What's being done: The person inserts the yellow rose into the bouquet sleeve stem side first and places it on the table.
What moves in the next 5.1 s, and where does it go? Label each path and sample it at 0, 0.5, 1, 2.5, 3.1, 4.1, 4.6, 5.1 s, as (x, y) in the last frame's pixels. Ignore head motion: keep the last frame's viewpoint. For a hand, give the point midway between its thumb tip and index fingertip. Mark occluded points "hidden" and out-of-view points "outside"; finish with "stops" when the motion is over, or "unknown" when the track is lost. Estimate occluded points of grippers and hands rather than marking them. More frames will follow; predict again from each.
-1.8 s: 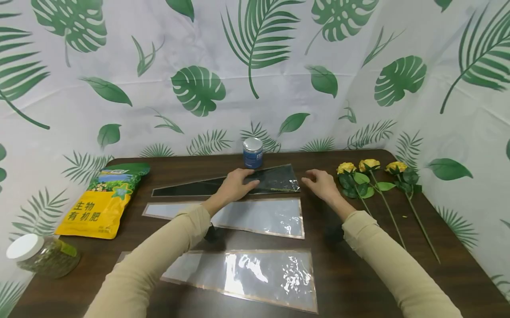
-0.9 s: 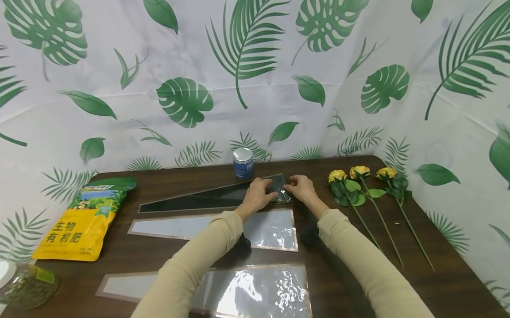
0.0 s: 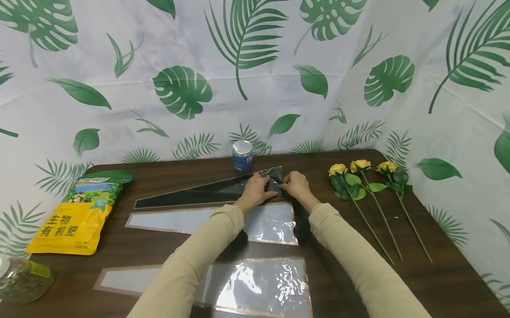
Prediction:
yellow rose: (351, 196) (351, 196) (351, 196) hidden (345, 192) (340, 148) (331, 150) (330, 150)
left hand: (276, 185) (275, 184) (275, 179) (269, 175) (270, 176) (273, 178) stops

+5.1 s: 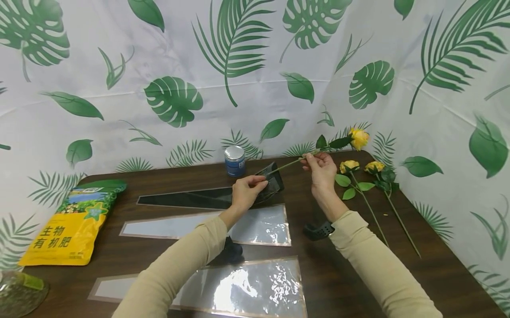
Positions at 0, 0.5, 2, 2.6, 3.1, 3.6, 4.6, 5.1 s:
yellow rose: (317, 152) (312, 155) (287, 176) (276, 179) (270, 179) (261, 182) (250, 186) (244, 187)
left hand: (268, 180) (270, 179) (274, 175) (276, 174) (275, 173) stops
right hand: (312, 153) (311, 153) (301, 168) (296, 171) (303, 164) (296, 171) (288, 177) (282, 179)

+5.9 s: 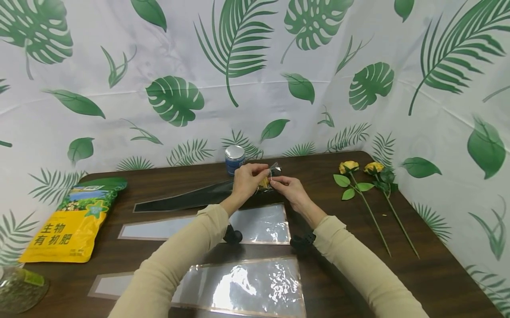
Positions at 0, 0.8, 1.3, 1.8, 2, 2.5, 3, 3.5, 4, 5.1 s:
black bouquet sleeve: (213, 195) (204, 196) (202, 192) (210, 192) stops
left hand: (269, 169) (240, 190) (237, 187) (269, 225) (271, 221) (272, 217) (272, 214) (277, 211) (273, 209) (272, 207)
right hand: (273, 181) (281, 186) (290, 193) (293, 219) (292, 222) (287, 218) (286, 217) (284, 216) (286, 212) (367, 195)

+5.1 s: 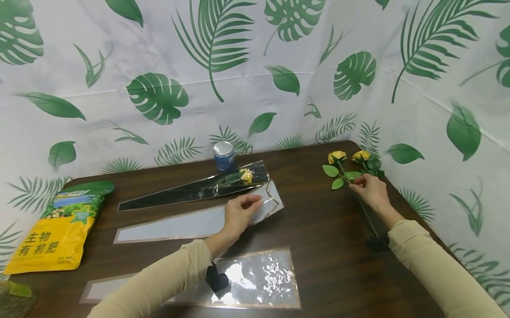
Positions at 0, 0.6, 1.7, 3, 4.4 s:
yellow rose: (351, 183) (346, 176) (314, 169) (287, 185) (275, 195)
left hand: (263, 200) (263, 200) (267, 198) (269, 200) (274, 195)
right hand: (354, 183) (347, 177) (315, 168) (304, 170) (295, 179)

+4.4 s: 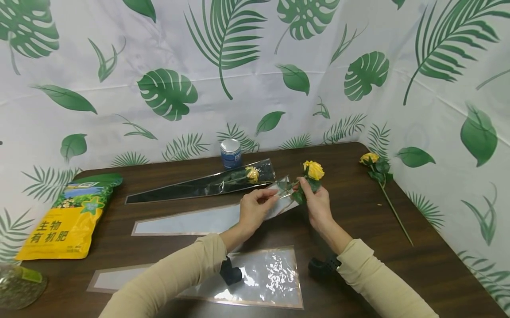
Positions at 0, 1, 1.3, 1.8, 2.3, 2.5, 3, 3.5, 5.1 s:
yellow rose: (280, 194) (277, 197) (275, 198) (270, 200) (264, 202) (260, 203) (248, 206) (236, 213) (233, 210)
left hand: (280, 195) (281, 194) (281, 195) (281, 192) (280, 190) (281, 189) (280, 190) (279, 193) (268, 270)
right hand: (302, 179) (300, 180) (308, 175) (305, 181) (302, 183) (300, 185) (297, 189) (287, 200) (303, 236)

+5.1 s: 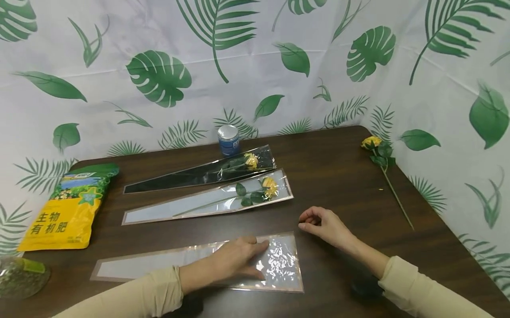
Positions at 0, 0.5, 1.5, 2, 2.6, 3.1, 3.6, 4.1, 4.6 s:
pale pink bouquet sleeve: (206, 261) (208, 245) (207, 242) (215, 233) (214, 239) (212, 237) (211, 230) (209, 242) (208, 242)
left hand: (268, 256) (271, 234) (272, 231) (279, 227) (281, 220) (281, 219) (277, 216) (274, 217) (274, 220)
right hand: (303, 223) (296, 234) (288, 233) (282, 229) (283, 225) (283, 222) (291, 221) (324, 190) (390, 177)

